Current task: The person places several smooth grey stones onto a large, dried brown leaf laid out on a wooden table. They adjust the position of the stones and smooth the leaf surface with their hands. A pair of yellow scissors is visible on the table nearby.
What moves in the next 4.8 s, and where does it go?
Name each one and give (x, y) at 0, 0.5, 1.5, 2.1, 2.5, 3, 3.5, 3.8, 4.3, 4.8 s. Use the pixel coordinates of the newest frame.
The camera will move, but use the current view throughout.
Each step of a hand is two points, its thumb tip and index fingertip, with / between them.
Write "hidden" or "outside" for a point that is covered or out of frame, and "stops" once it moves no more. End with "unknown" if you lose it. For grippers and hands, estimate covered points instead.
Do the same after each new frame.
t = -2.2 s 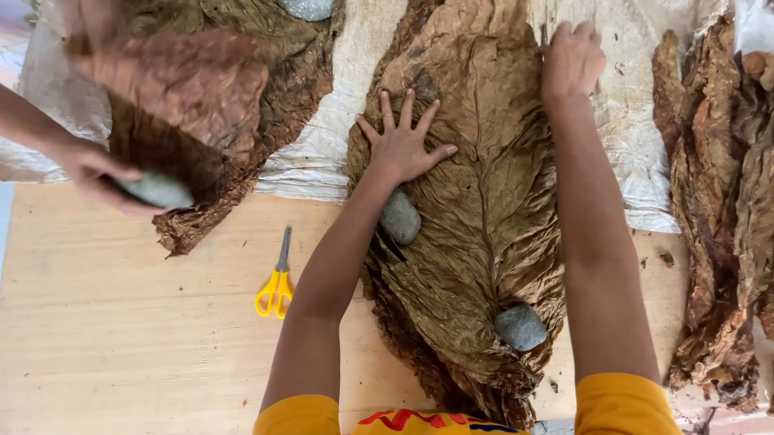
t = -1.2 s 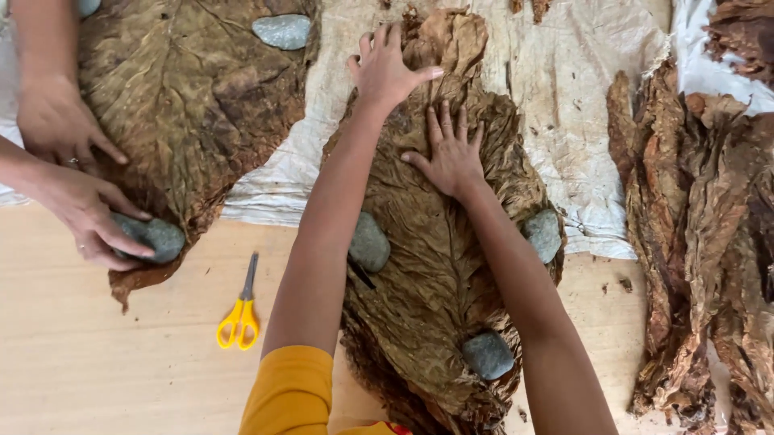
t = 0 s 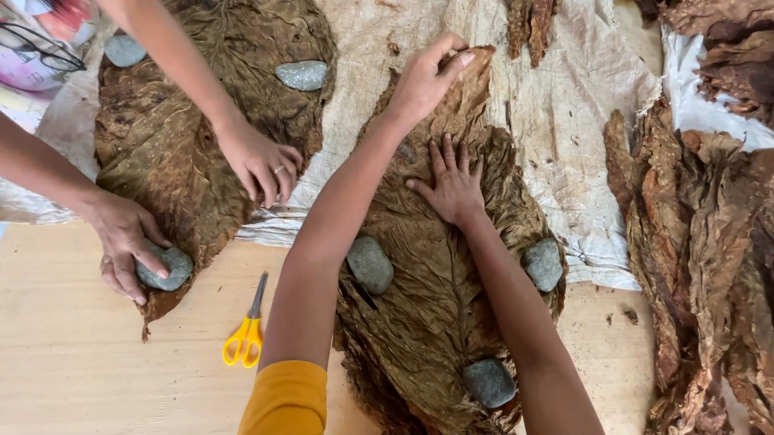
left hand: (465, 63)/(468, 59) (469, 80)/(473, 78) (456, 122)/(464, 100) (411, 95)/(405, 90) (411, 94)/(413, 100) (388, 121)/(399, 115) (459, 109)/(442, 102) (448, 105)/(443, 91) (440, 91)/(427, 99) (442, 91)/(441, 97)
right hand: (407, 179)/(432, 139) (408, 179)/(435, 141) (407, 182)/(431, 142) (416, 170)/(449, 136) (420, 171)/(433, 135) (407, 174)/(448, 130) (405, 175)/(448, 128) (404, 179)/(473, 126) (407, 173)/(452, 122) (412, 169)/(435, 129)

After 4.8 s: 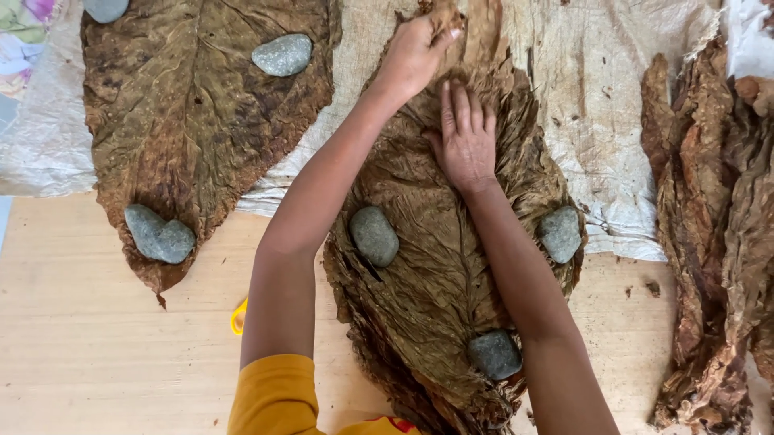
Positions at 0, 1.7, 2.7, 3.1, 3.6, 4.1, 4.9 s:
pointed blue-grey stone: hidden hidden (455, 75) (453, 59) (437, 64) stops
right hand: (423, 130)/(447, 84) (469, 100)/(478, 79) (512, 98)/(493, 82) (503, 100)/(507, 79) (451, 108)/(467, 78) (449, 103)/(470, 69) (530, 89)/(532, 76)

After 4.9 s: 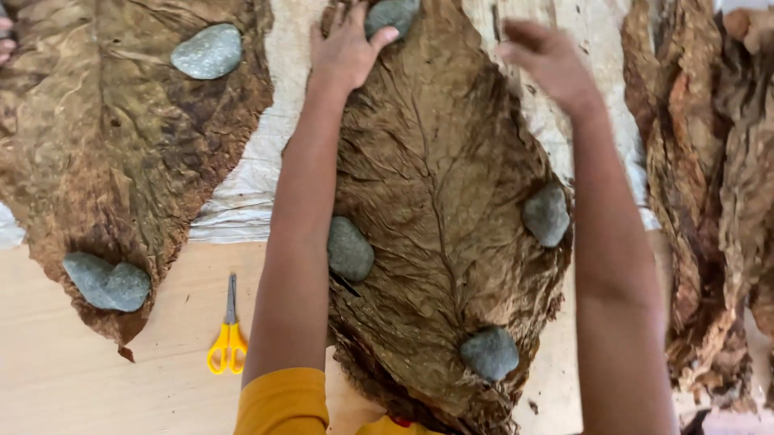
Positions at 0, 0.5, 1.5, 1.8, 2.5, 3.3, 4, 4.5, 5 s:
large dried brown leaf: (433, 187) (436, 199) (435, 202) (434, 196) (431, 217) (437, 200) (433, 213) stops
left hand: (393, 34)/(367, 1) (482, 160)/(443, 99) (475, 183)/(454, 128) (474, 180)/(441, 113) (471, 171)/(444, 114) (458, 165)/(446, 118) (470, 170)/(446, 122) (453, 164)/(424, 104) (395, 169)/(382, 118)
right hand: (492, 59)/(493, 41) (503, 132)/(516, 131) (463, 119)/(463, 90) (523, 123)/(531, 126) (504, 165)/(498, 126) (520, 132)/(529, 105) (440, 158)/(441, 98) (440, 139)/(427, 106) (410, 164)/(425, 110)

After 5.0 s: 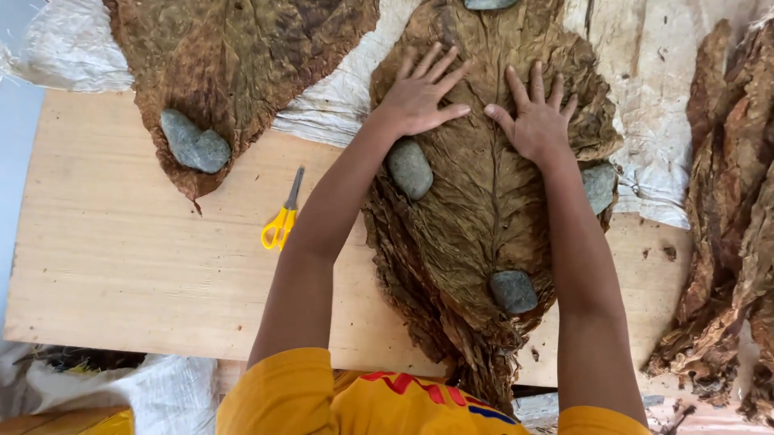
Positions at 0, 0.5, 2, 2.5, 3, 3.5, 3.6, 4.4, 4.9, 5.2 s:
angular grey-green stone: (597, 187) (597, 187) (597, 187) (588, 203) (664, 213) (686, 199) (685, 197) (670, 205) (682, 193) (645, 187)
left hand: (472, 106)/(470, 60) (439, 84)/(418, 46) (386, 132)/(388, 109) (373, 166)/(383, 138) (450, 181)/(466, 169) (601, 174)/(591, 124) (596, 182)/(594, 136) (589, 192)/(604, 148) (619, 235)/(624, 182) (607, 240)/(607, 210)
right hand: (487, 105)/(508, 66) (512, 88)/(557, 54) (595, 156)/(606, 137) (570, 189)/(579, 173) (664, 202)/(680, 178) (688, 203)/(698, 171) (678, 198)/(694, 170) (661, 193)/(669, 181) (631, 191)/(676, 174) (588, 184)/(640, 162)

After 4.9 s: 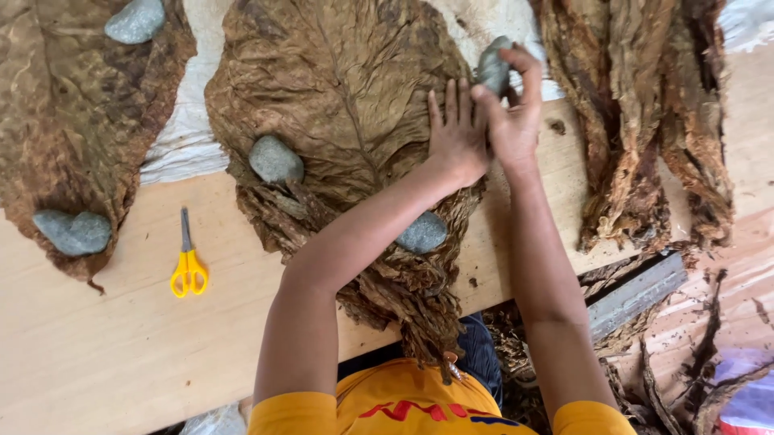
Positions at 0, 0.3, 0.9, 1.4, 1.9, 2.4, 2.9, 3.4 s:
oval grey stone: (276, 161) (276, 161) (276, 161) (276, 161) (276, 161) (278, 158) (288, 150) (359, 106)
angular grey-green stone: (493, 68) (468, 80) (443, 85) (440, 98) stops
left hand: (504, 138)/(484, 86) (503, 148)/(493, 121) (488, 141)/(480, 153) (399, 168)/(407, 140) (287, 180)/(248, 147) (261, 183)/(256, 166) (265, 186)/(260, 174) (319, 98)/(290, 69)
right hand: (476, 90)/(501, 54) (441, 104)/(471, 60) (429, 109)/(439, 85) (458, 99)/(456, 80) (400, 167)/(392, 125) (301, 161)/(284, 160) (278, 173)/(271, 126) (363, 109)/(358, 88)

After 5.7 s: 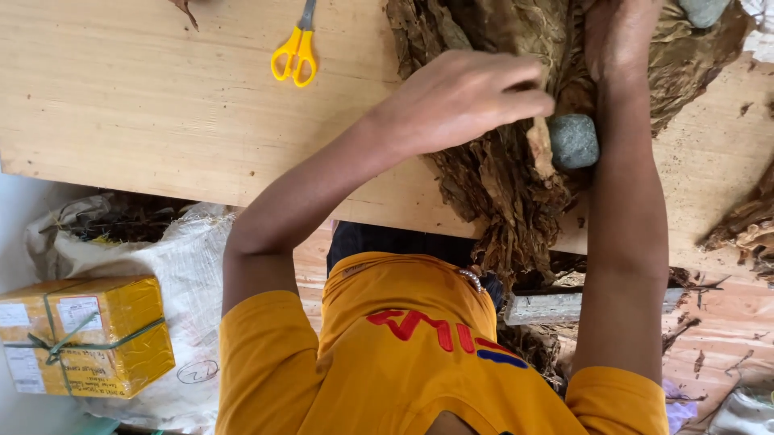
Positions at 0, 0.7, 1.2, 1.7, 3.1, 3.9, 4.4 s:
oval grey stone: hidden hidden outside outside (471, 125) stops
large dried brown leaf: (544, 24) (547, 11) (551, 9) (546, 1) outside outside outside
left hand: (517, 88)/(537, 100) (503, 90)/(494, 75) (471, 91)/(502, 68) (465, 114)/(467, 110) outside outside outside

